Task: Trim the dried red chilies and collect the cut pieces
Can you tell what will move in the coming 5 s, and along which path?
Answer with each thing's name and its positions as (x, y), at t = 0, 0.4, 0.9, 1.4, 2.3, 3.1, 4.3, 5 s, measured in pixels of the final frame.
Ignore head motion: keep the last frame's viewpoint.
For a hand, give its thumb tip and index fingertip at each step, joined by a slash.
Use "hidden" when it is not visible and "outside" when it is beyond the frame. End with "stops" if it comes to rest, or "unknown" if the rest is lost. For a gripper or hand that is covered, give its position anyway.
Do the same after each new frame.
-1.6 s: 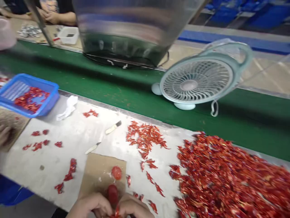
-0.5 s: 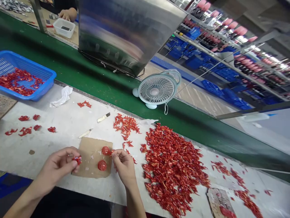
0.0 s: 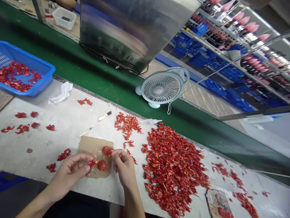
red chili piece: (92, 163) (100, 161) (101, 164) (102, 163) hidden hidden hidden hidden
red chili piece: (67, 152) (67, 152) (67, 152) (67, 152) (68, 149) (72, 156) (88, 163) (98, 168)
thin red chili sliver: (111, 152) (111, 162) hidden hidden hidden hidden hidden hidden
thin red chili sliver: hidden hidden hidden hidden hidden (123, 167) (113, 156) (104, 165)
left hand: (90, 165)/(92, 160) (99, 164)/(100, 156) (103, 167)/(104, 163) (103, 168)/(104, 163) (72, 153)/(72, 146) (75, 158)/(74, 155) (89, 164)/(88, 163) (96, 172)/(98, 165)
right hand: (113, 151)/(112, 157) (113, 160)/(112, 165) (108, 161)/(107, 165) (107, 166)/(108, 165) (143, 172)/(144, 169) (125, 165)/(124, 169) (115, 153)/(114, 159) (105, 165)/(105, 169)

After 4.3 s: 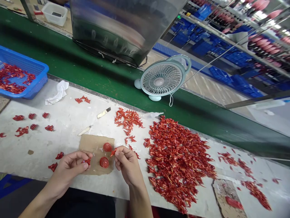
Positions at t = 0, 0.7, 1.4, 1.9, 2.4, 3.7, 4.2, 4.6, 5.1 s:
red chili piece: (87, 161) (97, 165) (99, 162) (131, 156) hidden hidden hidden hidden hidden
red chili piece: (59, 156) (59, 156) (59, 156) (62, 152) (64, 150) (82, 155) (84, 159) (81, 160) (78, 159)
thin red chili sliver: (113, 153) (104, 162) hidden hidden hidden hidden hidden hidden hidden
thin red chili sliver: hidden hidden hidden hidden (133, 150) (133, 150) (133, 150) (126, 150) (132, 161)
left hand: (89, 162)/(88, 161) (96, 169)/(98, 163) (95, 166)/(97, 161) (78, 159)/(78, 147) (65, 154)/(65, 148) (79, 161)/(83, 149) (81, 161)/(86, 152) (78, 162)/(84, 152) (77, 162)/(83, 153)
right hand: (115, 150)/(115, 155) (105, 163)/(105, 166) (101, 164)/(101, 162) (132, 156)/(139, 155) (167, 159)/(172, 156) (132, 166)/(137, 178) (131, 160)/(131, 162) (133, 157)/(133, 161) (145, 162)/(141, 163)

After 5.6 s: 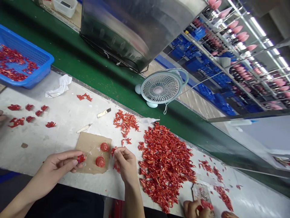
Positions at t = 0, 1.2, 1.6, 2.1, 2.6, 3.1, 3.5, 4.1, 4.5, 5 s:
red chili piece: (81, 159) (97, 158) (96, 157) (108, 156) hidden hidden hidden hidden hidden hidden
red chili piece: (48, 163) (48, 163) (48, 163) (48, 163) (57, 159) (66, 155) (75, 153) (80, 156) (80, 156) (86, 155)
thin red chili sliver: hidden hidden hidden hidden hidden (124, 154) (125, 153) (115, 151) (111, 149) (109, 151)
left hand: (77, 159)/(83, 152) (94, 160)/(97, 154) (93, 159)/(95, 153) (77, 167)/(83, 154) unknown
right hand: (115, 150)/(114, 153) (101, 156)/(100, 158) (99, 158)/(99, 157) (110, 159)/(115, 155) (164, 162)/(171, 163) (129, 155)/(123, 151) (123, 155)/(125, 156) (115, 151)/(114, 156) (111, 148)/(110, 153) (112, 149)/(111, 155)

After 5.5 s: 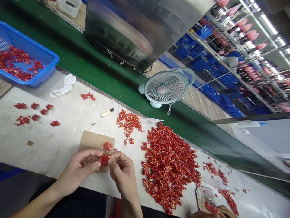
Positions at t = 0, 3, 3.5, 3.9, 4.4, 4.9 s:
red chili piece: hidden hidden (88, 153) (90, 153) (91, 152) (106, 155)
thin red chili sliver: hidden hidden (129, 139) (115, 147) (113, 147) (113, 156)
right hand: (109, 158)/(109, 162) (138, 152)/(135, 153) (128, 141)/(125, 144) (117, 148)/(113, 151) (115, 146)/(112, 150) (117, 154)/(114, 159)

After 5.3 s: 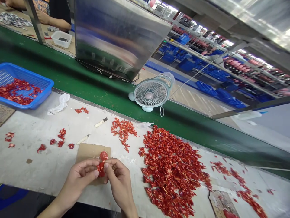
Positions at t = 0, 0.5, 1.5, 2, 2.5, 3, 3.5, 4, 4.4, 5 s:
red chili piece: (42, 148) (42, 148) (41, 149) (56, 159) (66, 164) (75, 161) (91, 163) (94, 165) (96, 165) hidden
thin red chili sliver: hidden hidden (127, 149) (126, 148) (111, 158) (107, 156) (105, 164) hidden hidden hidden
left hand: (99, 170)/(100, 163) (97, 169)/(98, 163) (48, 150)/(48, 149) (58, 156)/(58, 152) (69, 162)/(68, 158) (75, 161)/(76, 160) (89, 166)/(92, 160) (93, 169)/(94, 162) (95, 170)/(96, 164) (53, 141)/(53, 137)
right hand: (105, 163)/(104, 167) (102, 167)/(101, 166) (167, 165)/(174, 166) (125, 149)/(124, 149) (110, 156)/(111, 160) (106, 155)/(108, 160) (105, 161)/(106, 166) (99, 163)/(99, 167) (99, 166)/(100, 166) (152, 158)/(161, 160)

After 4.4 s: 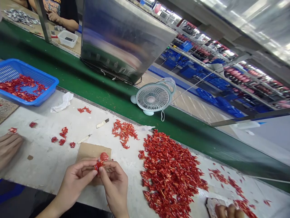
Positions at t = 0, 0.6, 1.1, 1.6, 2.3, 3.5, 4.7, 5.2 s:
red chili piece: (54, 140) (54, 140) (53, 144) (55, 146) (72, 160) hidden (86, 158) (94, 163)
thin red chili sliver: (112, 162) (112, 162) (112, 162) (115, 159) (108, 157) (110, 164) (104, 168) (100, 165)
left hand: (96, 169)/(98, 164) (55, 139)/(56, 134) (59, 143)/(58, 141) (56, 151)/(60, 144) (73, 162)/(73, 157) (83, 157)/(90, 157) (86, 157)/(88, 155) (92, 165)/(96, 159)
right hand: (101, 166)/(101, 166) (152, 162)/(161, 163) (117, 167)/(116, 166) (117, 162)/(114, 163) (109, 156)/(109, 161) (112, 160)/(112, 168) (107, 164)/(106, 171) (103, 162)/(102, 167)

